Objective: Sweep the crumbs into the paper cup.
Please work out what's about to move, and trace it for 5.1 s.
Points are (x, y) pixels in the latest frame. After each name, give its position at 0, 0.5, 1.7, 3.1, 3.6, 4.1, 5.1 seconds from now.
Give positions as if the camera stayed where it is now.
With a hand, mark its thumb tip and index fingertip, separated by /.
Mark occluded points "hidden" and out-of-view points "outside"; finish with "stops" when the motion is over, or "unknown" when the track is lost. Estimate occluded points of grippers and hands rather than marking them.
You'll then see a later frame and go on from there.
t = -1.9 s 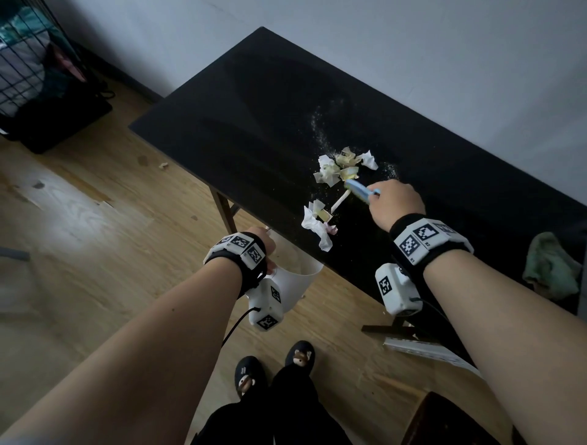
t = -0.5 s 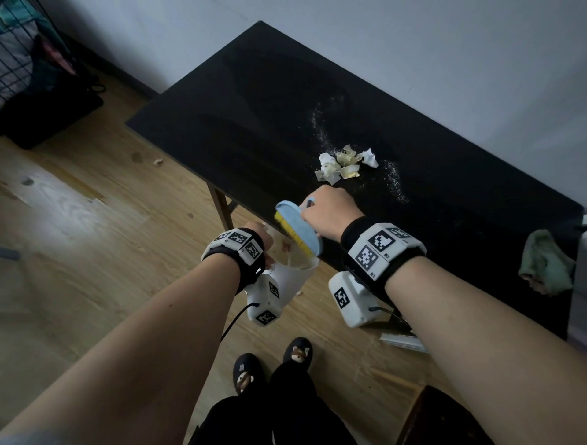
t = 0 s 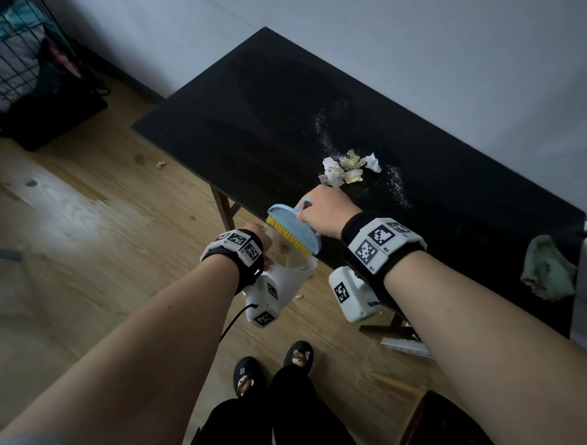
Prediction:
white paper cup: (290, 273) (288, 266) (286, 261) (292, 264) (291, 265) (290, 268) (276, 257)
blue brush with yellow bristles: (294, 228) (352, 159) (337, 171) (348, 195) (346, 215) (331, 222) (308, 214)
crumpled white paper wad: (332, 172) (333, 171) (300, 191) (284, 188) stops
crumpled yellowish paper scraps: (353, 166) (354, 173) (337, 189) (328, 205) (319, 214) (311, 219) (280, 224)
left hand: (267, 242)/(265, 236) (266, 242)/(262, 232) (262, 236)/(260, 223) (270, 241)/(265, 228) (266, 245)/(266, 234) (263, 244)/(264, 231) (251, 238)/(252, 229)
right hand: (303, 208)/(302, 218) (370, 161)/(361, 161) (353, 168)/(342, 175) (364, 183)/(357, 195) (357, 196)/(362, 205) (340, 213)/(333, 218) (316, 198)/(306, 204)

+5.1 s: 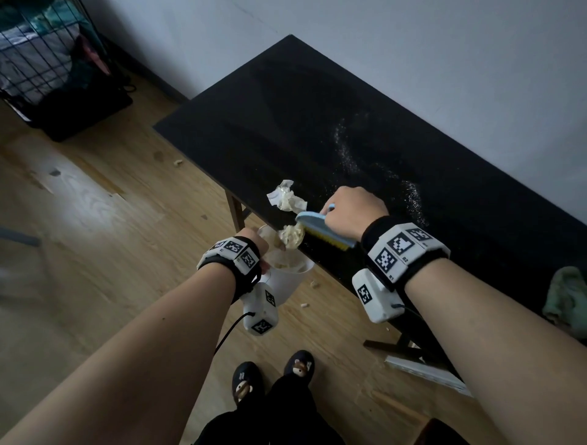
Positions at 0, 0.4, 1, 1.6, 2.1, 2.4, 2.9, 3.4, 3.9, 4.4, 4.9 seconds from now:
white paper cup: (285, 268) (280, 265) (278, 265) (293, 273) (290, 274) (285, 273) (281, 270) (275, 280) (289, 250) (346, 175) (375, 121)
blue brush with yellow bristles: (322, 228) (308, 179) (296, 208) (317, 220) (310, 224) (284, 237) (379, 222) (413, 233) (430, 232) (430, 190) (412, 181)
crumpled white paper wad: (286, 196) (286, 196) (281, 251) hidden hidden hidden hidden hidden hidden hidden hidden
left hand: (261, 247)/(263, 237) (252, 242)/(255, 231) (259, 245)/(260, 234) (266, 249)/(270, 238) (270, 248)/(273, 244) (263, 247)/(265, 243) (254, 251)/(257, 238) (248, 260)/(252, 250) (251, 221)/(262, 200) (313, 143)/(324, 125) (353, 109)/(352, 87)
right hand: (331, 212)/(320, 217) (333, 177)/(316, 176) (299, 196)/(297, 192) (323, 205)/(321, 208) (314, 213)/(312, 214) (290, 225)/(285, 228) (385, 229)/(388, 236) (416, 240)/(421, 247) (428, 242)/(431, 251) (443, 196)/(432, 206) (423, 173)/(425, 189)

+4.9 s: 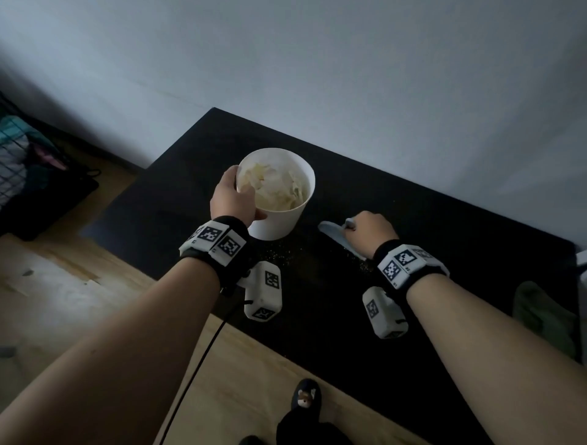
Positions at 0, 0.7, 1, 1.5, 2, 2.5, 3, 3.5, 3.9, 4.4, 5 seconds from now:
white paper cup: (275, 193) (267, 191) (256, 186) (217, 163) (202, 139) (212, 137) (222, 139) (235, 140) (247, 152) (247, 156) (249, 147)
blue brush with yellow bristles: (337, 236) (360, 220) (320, 233) (278, 169) (263, 177) (268, 203) (270, 209) (282, 207) (304, 203) (305, 191) (291, 205)
left hand: (247, 189)/(245, 167) (238, 187)/(236, 164) (227, 184)/(226, 161) (186, 160)/(179, 142) (176, 136)/(175, 120) (186, 133)/(190, 118) (194, 136)/(200, 119) (207, 134)/(213, 115) (219, 143)/(228, 127) (223, 150)/(227, 148) (225, 143)/(232, 143)
right hand: (345, 226)/(351, 241) (362, 222)/(369, 231) (322, 216)/(328, 232) (290, 165)/(284, 170) (270, 166)/(269, 172) (275, 186)/(268, 195) (280, 188)/(267, 200) (289, 186)/(275, 194) (306, 188)/(305, 195) (310, 194)/(308, 199) (296, 200)/(299, 207)

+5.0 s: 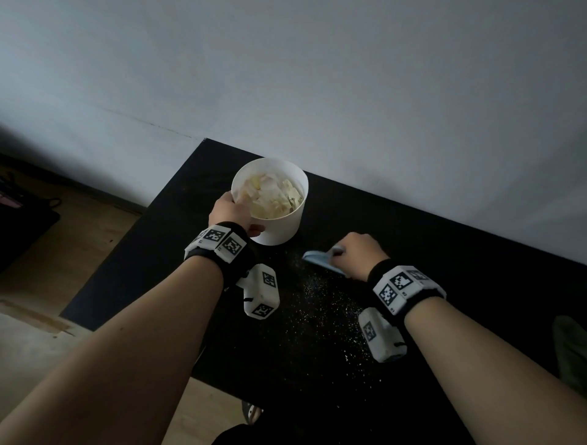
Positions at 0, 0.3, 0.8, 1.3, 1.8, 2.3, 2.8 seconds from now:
white paper cup: (271, 200) (257, 212) (230, 265) (193, 325) (147, 383) (193, 414) (251, 413)
blue brush with yellow bristles: (323, 261) (330, 255) (304, 279) (287, 321) (289, 370) (306, 353) (320, 349)
left hand: (243, 198)/(250, 195) (227, 211)/(233, 207) (192, 267)/(199, 263) (140, 342)/(154, 327) (78, 413)/(99, 390) outside/(143, 423) (196, 431)/(210, 401)
right hand: (329, 257)/(330, 262) (337, 248)/(336, 253) (318, 277)/(310, 280) (305, 314)/(287, 315) (299, 343)/(280, 357) (324, 342)/(304, 344) (341, 344)/(326, 345)

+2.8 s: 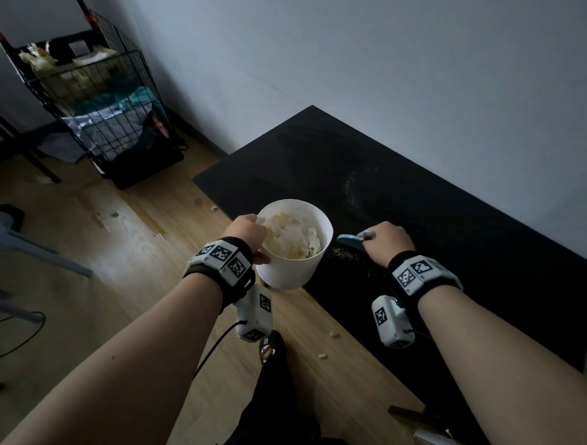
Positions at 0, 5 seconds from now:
white paper cup: (293, 243) (295, 321)
blue brush with yellow bristles: (351, 241) (322, 272)
left hand: (260, 232)/(272, 225) (274, 300)/(274, 291)
right hand: (369, 241)/(357, 243) (333, 259)/(325, 251)

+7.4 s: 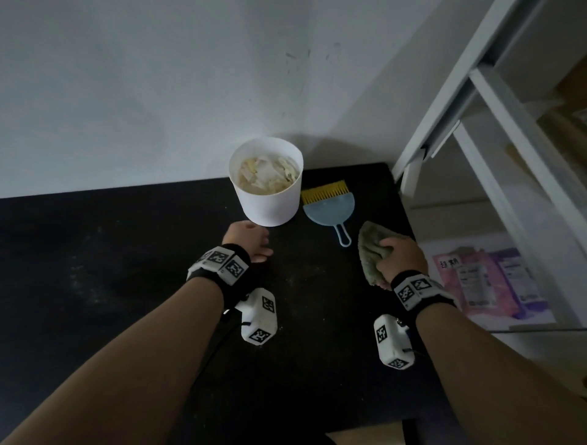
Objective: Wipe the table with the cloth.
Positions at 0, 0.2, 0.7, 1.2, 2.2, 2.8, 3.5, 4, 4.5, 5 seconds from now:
green cloth: (374, 250) (347, 274) (356, 278) (236, 286) (392, 311) (349, 327) (211, 348) (227, 370) (236, 365) (66, 399)
left hand: (260, 230)/(266, 231) (276, 237)/(281, 241) (259, 267)/(262, 238) (210, 268)/(218, 245) (273, 299)/(284, 275) (263, 313)/(272, 283) (168, 335)/(184, 301) (135, 351)/(151, 315) (85, 358)/(100, 320) (3, 384)/(19, 340)
right hand: (382, 260)/(378, 243) (357, 280)/(354, 264) (366, 284)/(360, 266) (238, 304)/(233, 271) (391, 342)/(395, 313) (350, 352)/(347, 328) (207, 378)/(208, 339) (208, 410)/(220, 368) (215, 396)/(229, 365) (62, 425)/(67, 388)

